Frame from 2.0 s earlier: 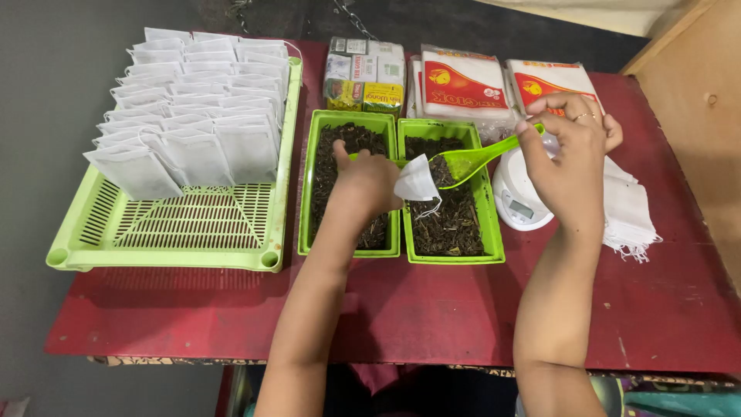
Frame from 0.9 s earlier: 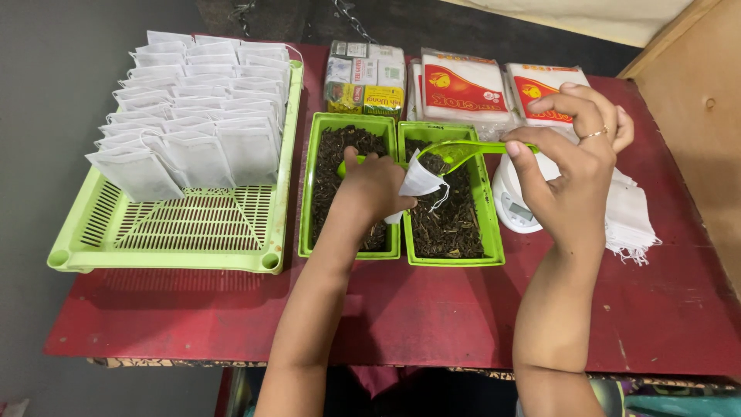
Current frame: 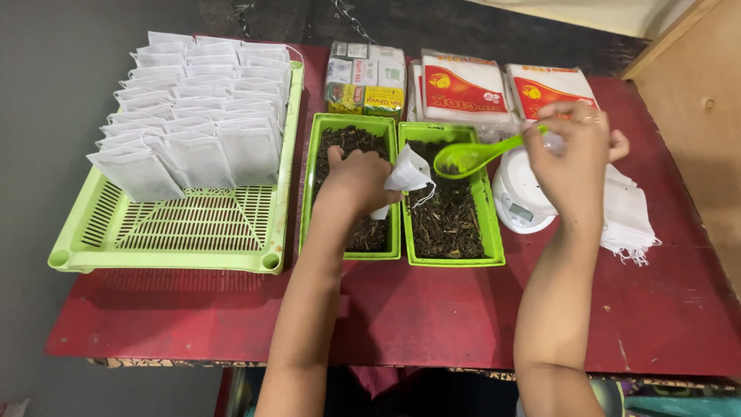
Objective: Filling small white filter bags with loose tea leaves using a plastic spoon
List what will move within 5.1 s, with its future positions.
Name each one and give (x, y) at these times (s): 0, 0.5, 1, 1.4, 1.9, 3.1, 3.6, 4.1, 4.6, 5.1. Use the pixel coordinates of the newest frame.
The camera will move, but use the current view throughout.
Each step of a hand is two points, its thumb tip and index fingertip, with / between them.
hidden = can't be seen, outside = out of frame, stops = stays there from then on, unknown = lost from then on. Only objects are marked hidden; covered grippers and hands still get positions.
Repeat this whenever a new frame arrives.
white drawstring filter bag: (405, 176) (409, 172) (425, 163) (435, 161) (439, 162) (444, 137) (444, 136) (457, 128) (457, 124) (462, 141)
green plastic spoon: (484, 154) (466, 201) stops
left hand: (402, 196)/(382, 195) (401, 192)/(387, 176) (420, 186)/(407, 168) (439, 204)/(420, 162) (425, 172)/(433, 153) (430, 177)/(421, 156) (430, 173)/(426, 145) (430, 173)/(422, 166) (443, 170)/(430, 154) (438, 180)/(425, 156)
right hand: (526, 125)/(523, 135) (500, 182)/(499, 180) (446, 178)/(446, 172) (457, 159)/(461, 153) (462, 154)/(462, 150) (445, 177)/(467, 167) (443, 180)/(450, 161) (446, 165)/(448, 153) (442, 177)/(441, 160) (439, 179)/(451, 129)

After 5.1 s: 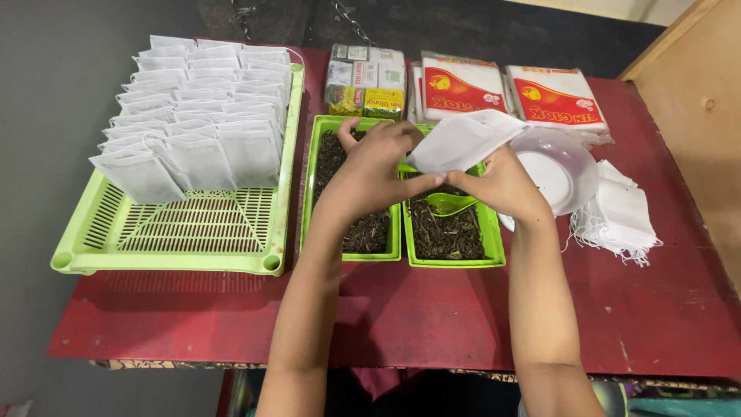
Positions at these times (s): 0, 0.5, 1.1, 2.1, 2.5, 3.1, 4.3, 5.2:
white drawstring filter bag: (461, 141) (459, 134) (446, 149) (451, 167) (439, 171) (437, 172) (433, 178) (427, 150)
left hand: (437, 180)/(425, 156) (442, 179)/(437, 164) (439, 181)/(426, 156) (442, 164)/(440, 149) (425, 150)/(431, 144) (432, 163)/(431, 134) (439, 169)/(439, 147) (401, 175)/(395, 161)
right hand: (439, 179)/(451, 129) (435, 180)/(425, 163) (439, 177)/(440, 165) (441, 161)/(464, 159) (471, 147)/(447, 134) (448, 158)/(457, 152) (450, 159)/(455, 154) (484, 184)/(487, 169)

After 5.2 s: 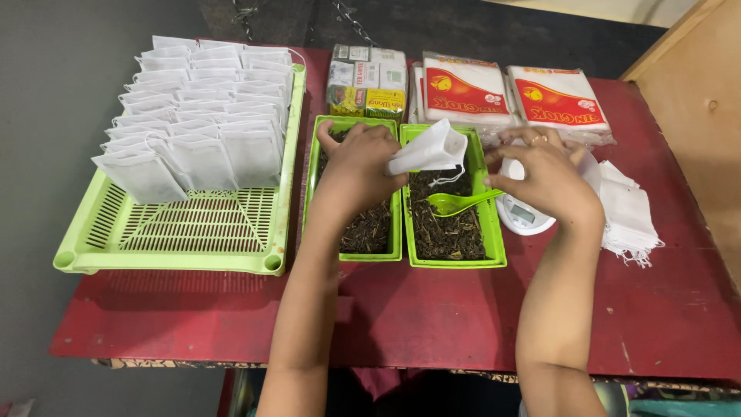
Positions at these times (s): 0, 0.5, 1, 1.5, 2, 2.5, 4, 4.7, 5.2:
white drawstring filter bag: (428, 151) (429, 154) (431, 155) (432, 157) (432, 160) (427, 163) (411, 174) (413, 168) (404, 168)
green plastic spoon: (464, 203) (467, 200) (454, 186) (454, 188) (454, 189) (467, 181) (478, 132) (474, 174) (491, 145)
left hand: (403, 175)/(396, 161) (400, 176)/(398, 159) (401, 176)/(399, 159) (404, 179)/(400, 161) (401, 180)/(401, 160) (396, 183)/(394, 168) (408, 200)/(389, 192) (400, 194)/(388, 176) (394, 195)/(374, 196)
right hand: (485, 185)/(488, 169) (493, 194)/(500, 186) (468, 172)/(467, 163) (473, 153)/(471, 146) (462, 177)/(468, 173) (486, 158)/(489, 154) (535, 138)/(524, 124) (492, 153)/(491, 153) (540, 122)/(543, 129)

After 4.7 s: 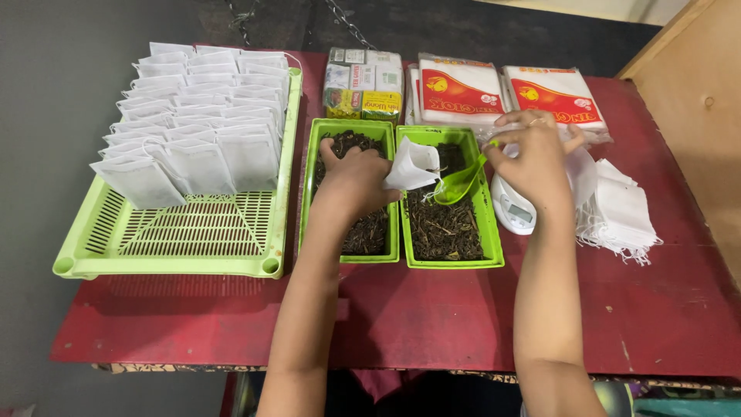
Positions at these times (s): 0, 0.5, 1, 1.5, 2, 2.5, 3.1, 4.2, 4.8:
white drawstring filter bag: (409, 169) (400, 170) (402, 168) (403, 169) (416, 163) (433, 155) (439, 159) (444, 142) (429, 122)
green plastic spoon: (469, 175) (483, 146) (488, 148) (455, 186) (456, 201) stops
left hand: (396, 196)/(385, 177) (391, 196)/(371, 198) (392, 195)/(374, 192) (389, 195)/(376, 183) (400, 191)/(386, 179) (425, 198)/(408, 158) (423, 175)/(427, 151) (435, 178)/(422, 152) (432, 162)/(422, 140)
right hand: (487, 154)/(486, 153) (533, 122)/(536, 129) (528, 125)/(527, 123) (473, 163)/(477, 166) (448, 190)/(453, 174) (453, 156)/(458, 155) (457, 151)/(459, 143) (441, 159)/(452, 149) (442, 170)/(455, 162)

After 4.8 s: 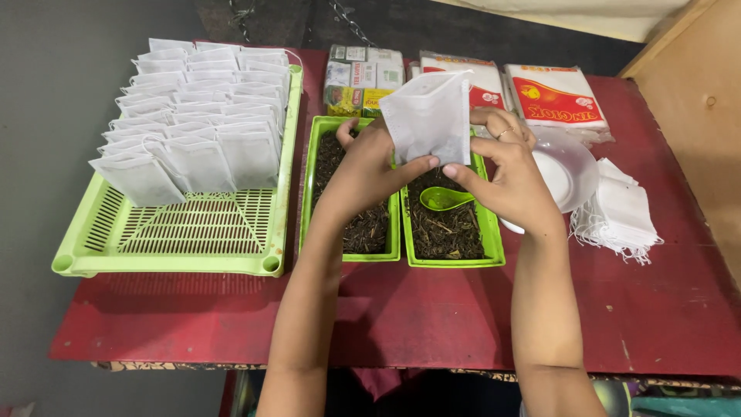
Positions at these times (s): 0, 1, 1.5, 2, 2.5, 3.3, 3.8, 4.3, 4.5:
white drawstring filter bag: (430, 120) (437, 123) (455, 135) (462, 150) (458, 149) (460, 154) (454, 165) (436, 167) (434, 172)
left hand: (432, 161)/(423, 139) (435, 167)/(426, 147) (443, 180)/(432, 161) (443, 184)/(435, 164) (440, 182)/(432, 166) (445, 167)/(440, 164) (449, 160)/(443, 142) (425, 145)/(432, 132) (427, 149)/(434, 139)
right hand: (443, 168)/(456, 161) (447, 166)/(449, 157) (453, 156)/(448, 144) (445, 163)/(450, 121) (436, 162)/(447, 119) (451, 150)/(457, 124) (440, 159)/(460, 156) (478, 135)/(448, 128) (457, 154)/(443, 137)

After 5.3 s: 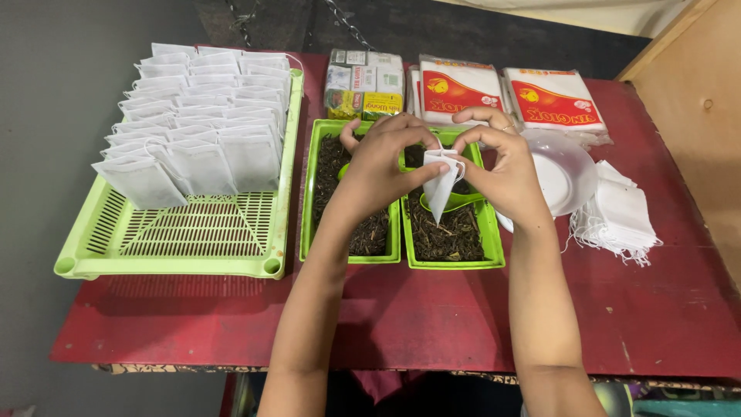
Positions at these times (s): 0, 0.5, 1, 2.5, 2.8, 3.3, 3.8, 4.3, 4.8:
white drawstring filter bag: (439, 181) (427, 172) (435, 172) (431, 160) (432, 162) (430, 162) (430, 163) (420, 164) (422, 179)
green plastic spoon: (460, 200) (460, 200) (460, 200) (453, 187) (439, 186) (440, 188) (441, 190) (471, 175) (508, 147)
left hand: (442, 170)/(438, 151) (427, 156)/(429, 150) (444, 185)/(439, 143) (409, 181)/(402, 157) (409, 179)/(403, 157) (408, 181)/(401, 159) (405, 183)/(400, 159) (402, 182)/(389, 166) (413, 199)/(392, 199)
right hand: (444, 161)/(454, 154) (448, 165)/(448, 144) (455, 155)/(459, 150) (483, 183)/(489, 170) (464, 169)/(461, 159) (472, 164)/(456, 155) (467, 162)/(464, 158) (499, 144)/(497, 149) (565, 117)/(562, 125)

